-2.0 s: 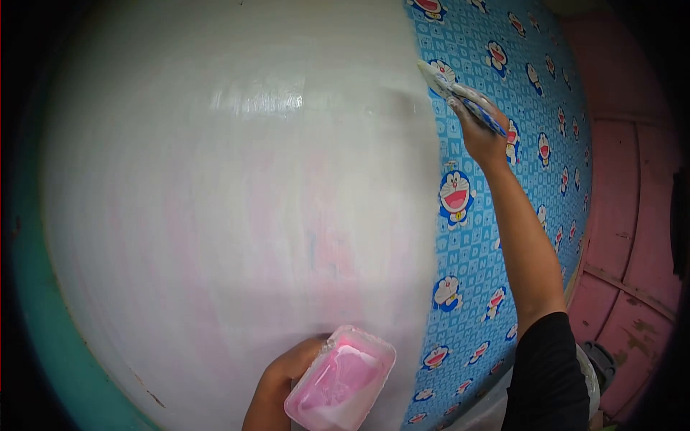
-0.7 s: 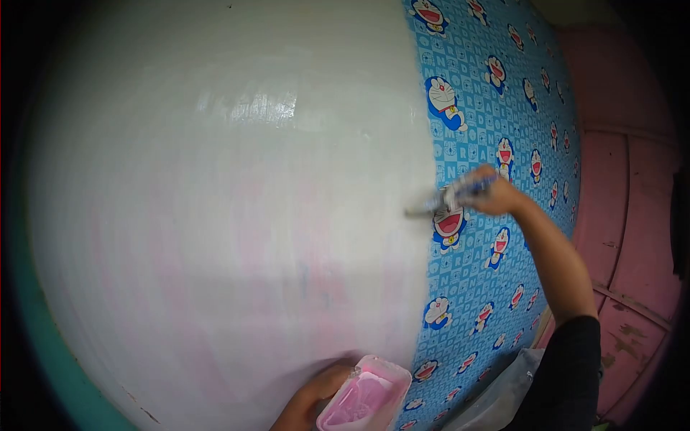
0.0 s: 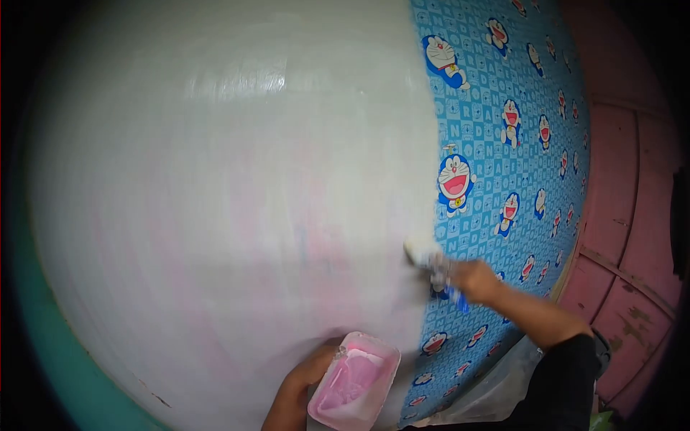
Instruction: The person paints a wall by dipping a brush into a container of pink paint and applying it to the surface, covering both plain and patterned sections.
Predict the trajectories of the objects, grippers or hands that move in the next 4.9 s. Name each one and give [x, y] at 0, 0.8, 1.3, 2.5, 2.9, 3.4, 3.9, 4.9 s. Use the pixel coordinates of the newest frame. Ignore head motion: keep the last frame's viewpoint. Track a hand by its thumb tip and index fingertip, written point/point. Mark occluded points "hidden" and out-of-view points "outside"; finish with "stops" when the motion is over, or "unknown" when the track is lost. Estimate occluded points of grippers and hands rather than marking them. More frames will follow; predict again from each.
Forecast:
paintbrush with blue handle: [437, 269] [436, 79] [442, 82] [430, 350] [465, 233] [420, 376] [415, 394] [408, 400]
pink plastic paint container: [354, 383] [360, 377] [371, 381] [367, 430] outside outside outside outside
left hand: [352, 357]/[365, 352] [349, 358]/[360, 353] [361, 381]/[368, 374] [348, 419]/[349, 412] [334, 423]/[339, 420] outside outside outside
right hand: [454, 284]/[434, 278] [437, 86]/[429, 76] [445, 88]/[439, 75] [443, 362]/[426, 356] [464, 239]/[458, 231] [422, 386]/[418, 383] [423, 392]/[421, 390] [411, 400]/[410, 398]

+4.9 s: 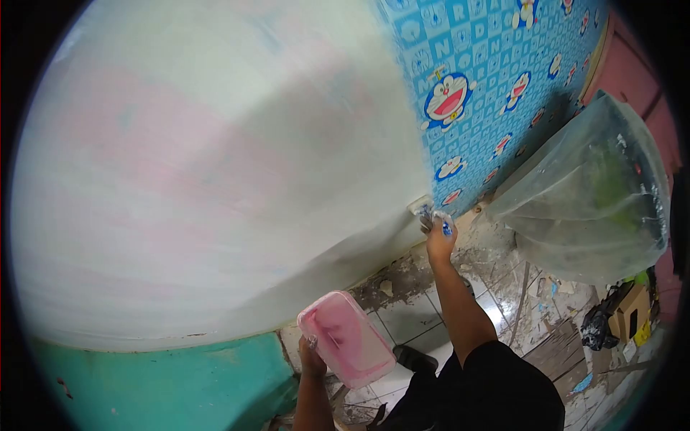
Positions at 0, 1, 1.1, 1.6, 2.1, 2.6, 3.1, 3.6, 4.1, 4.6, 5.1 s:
paintbrush with blue handle: [430, 215] [419, 223] [417, 207] [422, 237] [400, 221] [394, 239] hidden hidden hidden hidden hidden
pink plastic paint container: [346, 338] [347, 346] [347, 348] [351, 345] [340, 348] [336, 357] [232, 406] outside outside outside outside
left hand: [310, 330]/[323, 314] [309, 342]/[324, 326] [309, 341]/[323, 327] [319, 342]/[330, 329] [306, 345]/[320, 331] [303, 356]/[312, 342] [173, 385]/[204, 377] unknown
right hand: [434, 215]/[433, 212] [424, 231]/[421, 227] [426, 218]/[419, 214] [425, 247]/[425, 241] [413, 253]/[407, 239] [400, 244]/[396, 242] unknown

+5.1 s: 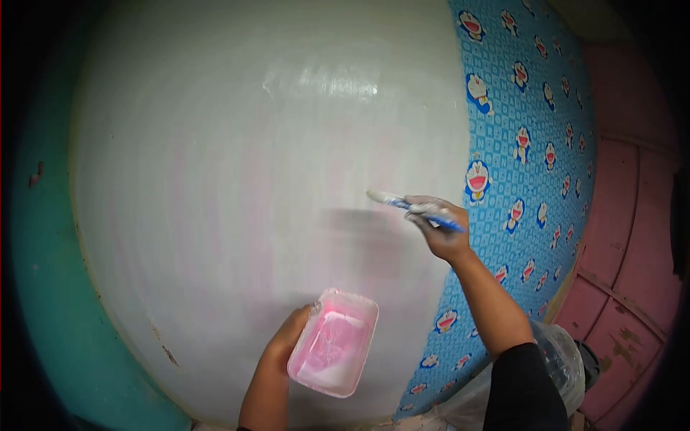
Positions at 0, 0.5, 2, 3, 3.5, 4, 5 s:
paintbrush with blue handle: [413, 209] [387, 83] [381, 100] [377, 20] [324, 205] [319, 64] [267, 215]
pink plastic paint container: [333, 343] [337, 339] [327, 339] [323, 340] [307, 348] [290, 353] [273, 337]
left hand: [324, 305]/[338, 314] [324, 308]/[334, 319] [310, 315]/[318, 325] [304, 315]/[313, 328] [287, 323]/[297, 333] [269, 329]/[281, 342] [255, 316]/[266, 328]
right hand: [411, 217]/[413, 208] [387, 80]/[385, 75] [381, 101]/[379, 102] [375, 19]/[374, 15] [329, 211]/[319, 207] [329, 72]/[326, 63] [279, 218]/[266, 218]

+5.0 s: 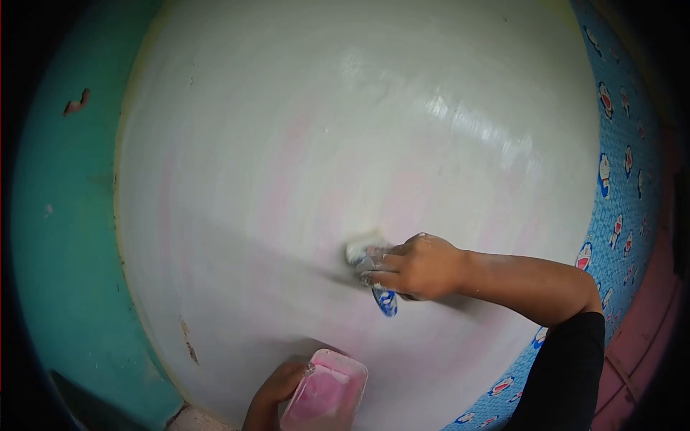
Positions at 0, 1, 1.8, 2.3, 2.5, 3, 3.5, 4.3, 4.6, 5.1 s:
paintbrush with blue handle: [374, 273] [331, 162] [212, 174] [244, 78] [189, 256] outside [214, 105] [181, 308] [214, 359] outside
pink plastic paint container: [326, 393] [253, 360] [236, 364] [216, 365] [210, 364] [201, 358] [192, 355] [181, 355] [191, 367] outside
left hand: [310, 366]/[318, 380] [245, 336]/[255, 348] [226, 342]/[235, 354] [205, 345]/[210, 356] [198, 344]/[203, 356] [190, 338]/[199, 349] [181, 331]/[190, 344] [169, 331]/[177, 337] [182, 338]/[192, 345] [281, 401]/[286, 410]
right hand: [390, 282]/[372, 277] [344, 165]/[332, 156] [215, 184]/[211, 180] [254, 87]/[249, 76] [200, 263]/[188, 259] [253, 6]/outside [216, 109]/[220, 102] [184, 317]/[184, 303] [218, 363]/[220, 357] outside

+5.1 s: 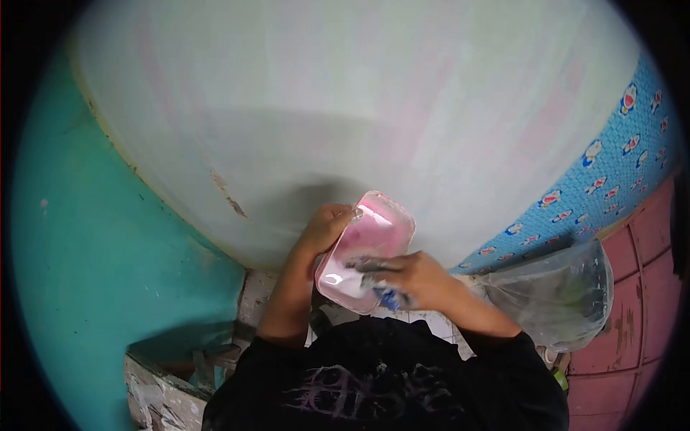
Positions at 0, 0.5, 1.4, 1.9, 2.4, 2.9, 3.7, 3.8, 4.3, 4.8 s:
paintbrush with blue handle: [374, 282] [467, 305] [500, 314] [481, 322] [494, 268] [440, 301] [323, 244] [305, 241] [261, 202] [209, 85]
pink plastic paint container: [364, 251] [454, 276] [476, 274] [469, 272] [445, 278] [393, 316] [287, 275] [277, 272] [252, 267] [252, 264]
left hand: [354, 210]/[360, 223] [465, 239]/[459, 243] [495, 232]/[480, 243] [486, 230]/[471, 239] [456, 234]/[443, 240] [386, 283]/[387, 279] [266, 267]/[268, 259] [257, 264]/[259, 257] [234, 261]/[237, 254] [232, 259]/[238, 253]
right hand: [392, 290]/[368, 281] [474, 315]/[460, 309] [505, 330]/[497, 330] [487, 335]/[478, 332] [511, 273]/[513, 264] [469, 295]/[452, 297] [339, 272]/[324, 260] [325, 261]/[309, 250] [272, 215]/[258, 207] [216, 93]/[203, 95]

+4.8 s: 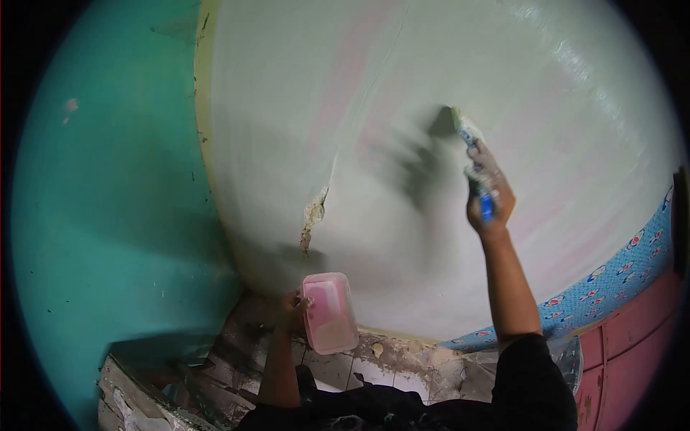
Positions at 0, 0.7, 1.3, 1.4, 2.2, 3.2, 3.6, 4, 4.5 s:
paintbrush with blue handle: [475, 159] [426, 186] [385, 233] [358, 272] [419, 216] [522, 316] [539, 336] [525, 359] [509, 347]
pink plastic paint container: [329, 312] [317, 315] [303, 309] [298, 309] [315, 312] [447, 327] [511, 339] [506, 340] [490, 346]
left hand: [309, 302]/[309, 294] [299, 303]/[301, 299] [281, 297]/[284, 295] [278, 298]/[281, 294] [293, 300]/[297, 294] [439, 310]/[436, 306] [512, 321]/[506, 315] [506, 326]/[500, 316] [487, 341]/[483, 330]
right hand: [471, 169]/[468, 165] [434, 196]/[430, 193] [383, 261]/[373, 250] [356, 293]/[350, 288] [416, 245]/[408, 234] [533, 319]/[532, 314] [537, 343]/[540, 334] [524, 365]/[527, 359] [519, 354]/[514, 349]

